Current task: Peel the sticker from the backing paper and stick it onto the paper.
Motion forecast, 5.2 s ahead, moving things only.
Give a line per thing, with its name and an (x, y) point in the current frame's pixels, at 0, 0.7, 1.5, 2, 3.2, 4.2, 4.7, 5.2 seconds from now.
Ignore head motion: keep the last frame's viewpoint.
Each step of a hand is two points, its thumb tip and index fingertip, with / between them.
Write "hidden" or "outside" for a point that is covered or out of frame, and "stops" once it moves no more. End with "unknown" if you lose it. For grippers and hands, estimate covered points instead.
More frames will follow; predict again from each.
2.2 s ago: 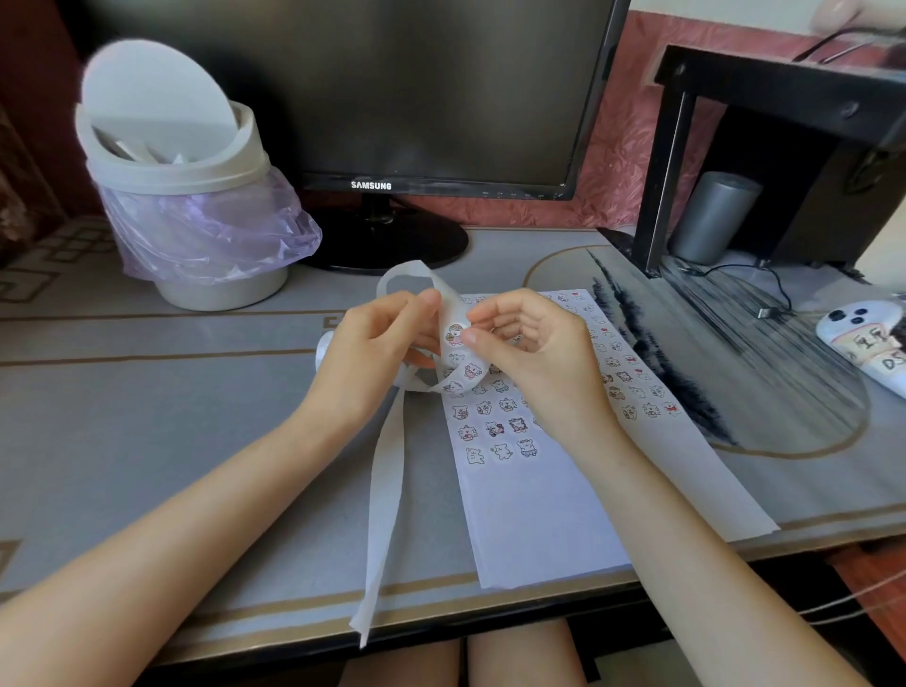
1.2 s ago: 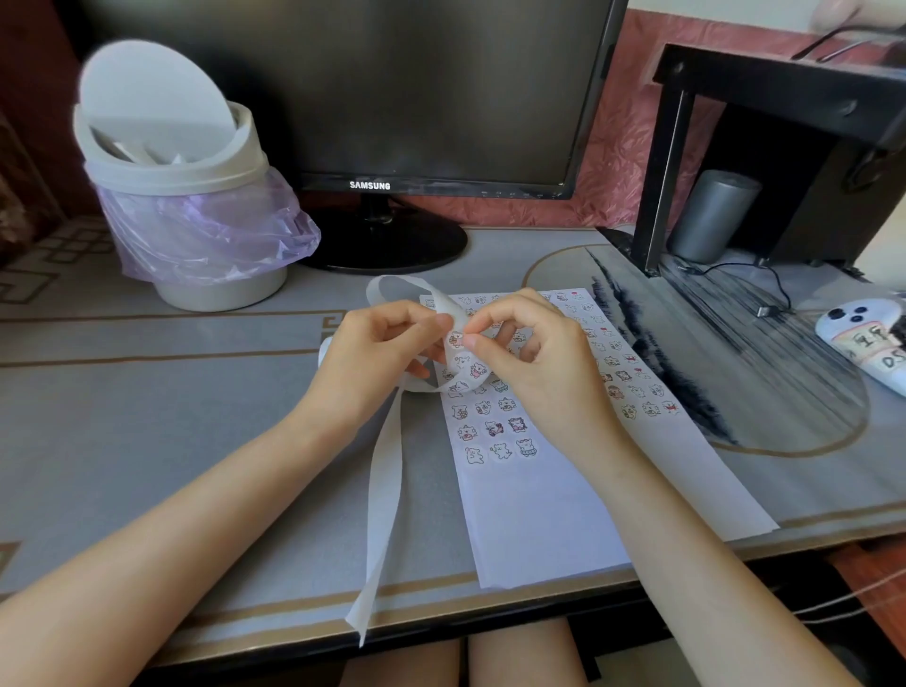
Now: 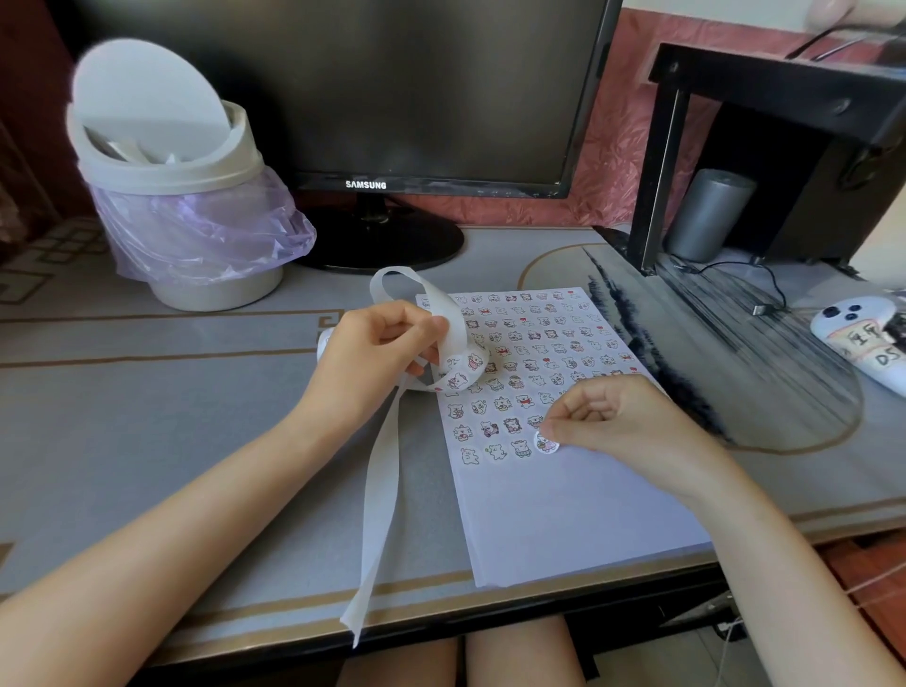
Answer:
round cartoon sticker: (456, 363) (456, 363) (456, 364) (454, 361) (461, 333) (460, 340) (504, 350) (575, 432)
right hand: (532, 431)/(540, 428) (533, 436)/(539, 433) (543, 419)/(548, 408) (540, 386)/(543, 385) (461, 327)/(467, 314) (461, 337)/(464, 338) (500, 346)/(511, 343) (567, 425)/(574, 424)

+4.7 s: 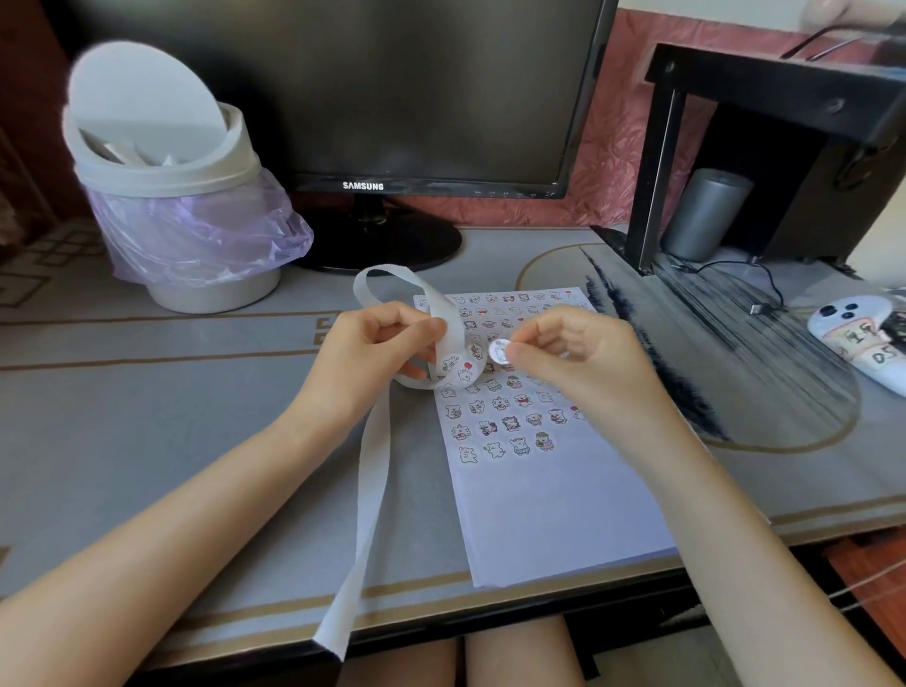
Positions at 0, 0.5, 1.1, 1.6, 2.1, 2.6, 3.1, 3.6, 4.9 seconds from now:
sticker roll with white backing strip: (447, 351) (450, 353) (449, 352) (449, 353) (449, 353) (449, 351) (442, 345) (429, 344) (441, 351)
round cartoon sticker: (501, 351) (573, 432) (569, 440) stops
round cartoon sticker: (452, 364) (454, 367) (454, 367) (454, 367) (455, 368) (455, 367) (447, 352) (437, 336) (458, 318)
left hand: (437, 324)/(443, 341) (439, 328)/(448, 345) (440, 327)/(447, 344) (440, 327)/(447, 344) (441, 329)/(448, 344) (440, 324)/(448, 343) (428, 310)/(434, 327) (414, 295)/(422, 307) (435, 319)/(456, 322)
right hand: (497, 347)/(508, 344) (564, 426)/(571, 424) (558, 435)/(563, 430) (556, 434)/(564, 431) (559, 432)/(577, 414) (558, 425)/(575, 417) (563, 377)/(572, 377) (433, 343)/(443, 316) (459, 324)/(457, 306)

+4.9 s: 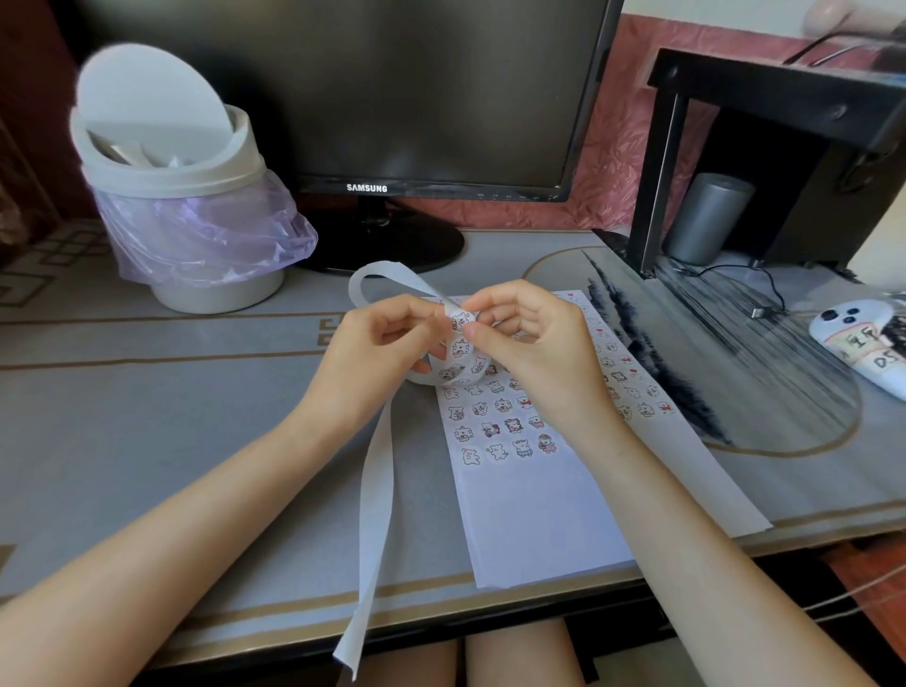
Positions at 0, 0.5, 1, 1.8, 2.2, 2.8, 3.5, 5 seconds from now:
round cartoon sticker: (462, 320) (462, 331) (461, 336) (505, 352) (596, 421) (596, 437) stops
left hand: (439, 321)/(459, 324) (440, 320)/(452, 337) (440, 321)/(448, 341) (438, 322)/(448, 345) (438, 322)/(449, 344) (439, 324)/(451, 344) (441, 324)/(452, 344) (437, 317)/(446, 339)
right hand: (462, 326)/(461, 308) (460, 334)/(459, 320) (460, 335)/(460, 326) (507, 348)/(511, 346) (588, 411)/(593, 415) (588, 430)/(592, 426) (584, 433)/(589, 430) (573, 424)/(580, 418)

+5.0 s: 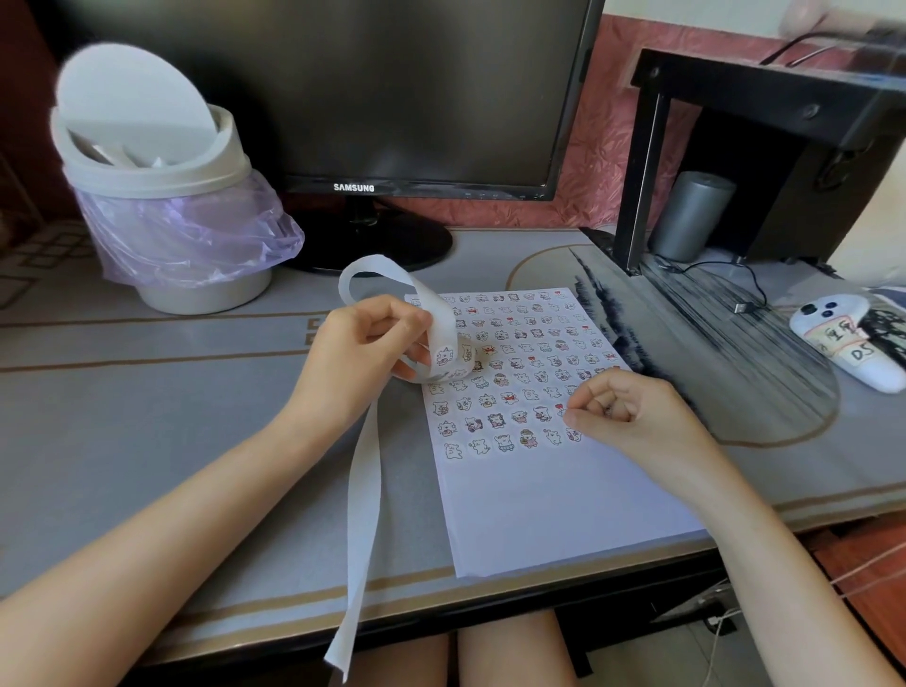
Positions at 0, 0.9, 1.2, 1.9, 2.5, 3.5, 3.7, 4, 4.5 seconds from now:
round cartoon sticker: (446, 354) (435, 334) (450, 323) (449, 335) (546, 356) (590, 428) stops
left hand: (423, 314)/(433, 337) (408, 293)/(423, 312) (435, 320)/(444, 329) (438, 318)/(444, 334) (432, 321)/(437, 338) stops
right hand: (559, 419)/(566, 413) (437, 335)/(442, 313) (450, 325)/(453, 312) (449, 333)/(450, 327) (541, 344)/(546, 348) (582, 420)/(584, 416) (578, 420)/(584, 418) (578, 423)/(584, 420) (574, 429)/(583, 423)

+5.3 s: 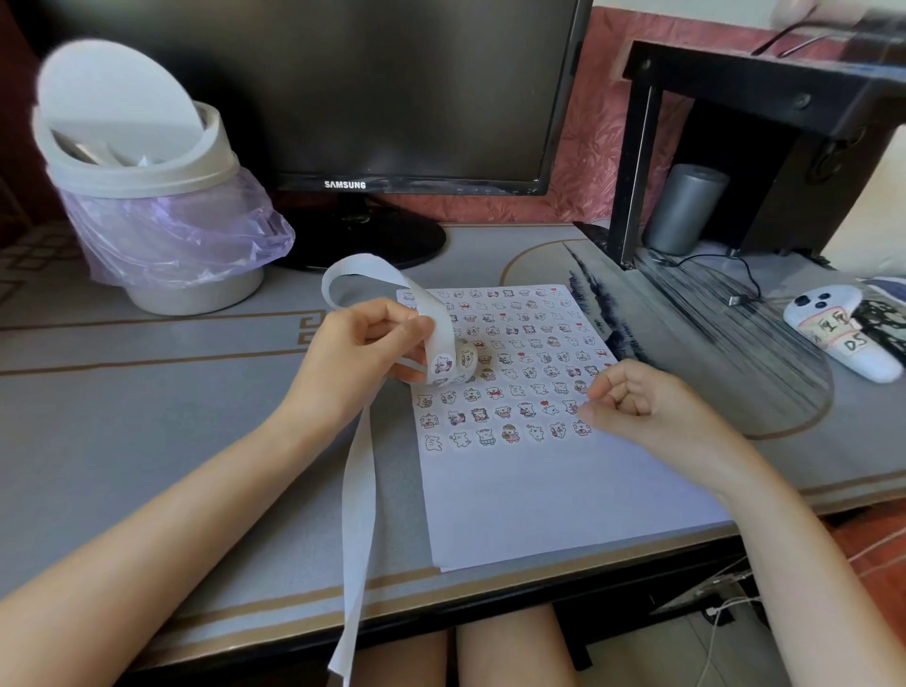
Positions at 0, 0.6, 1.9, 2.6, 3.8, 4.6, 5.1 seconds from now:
round cartoon sticker: (442, 365) (437, 356) (448, 333) (492, 358) (606, 422) stops
right hand: (574, 416)/(586, 400) (539, 350)/(546, 343) (448, 340)/(449, 326) (490, 356)/(500, 354) (597, 416)/(604, 415) (593, 421)/(608, 398) (590, 411)/(604, 398)

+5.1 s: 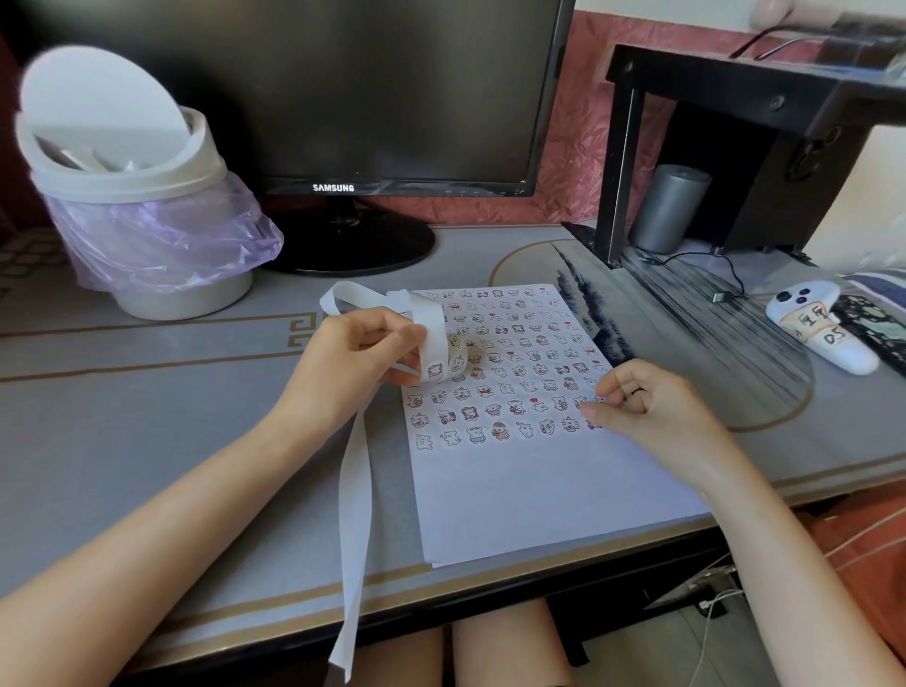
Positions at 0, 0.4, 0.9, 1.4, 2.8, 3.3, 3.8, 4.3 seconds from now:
round cartoon sticker: (436, 370) (435, 370) (433, 365) (431, 350) (466, 353) (615, 397) (617, 415) (616, 418)
left hand: (416, 330)/(425, 350) (417, 328)/(428, 351) (414, 322)/(424, 342) (404, 306)/(413, 331) (426, 330)/(431, 350) stops
right hand: (578, 408)/(592, 395) (584, 422)/(594, 399) (569, 360)/(572, 352) (428, 352)/(435, 333) (467, 353)/(473, 351) (610, 389)/(612, 392) (608, 407)/(612, 409) (606, 410)/(613, 411)

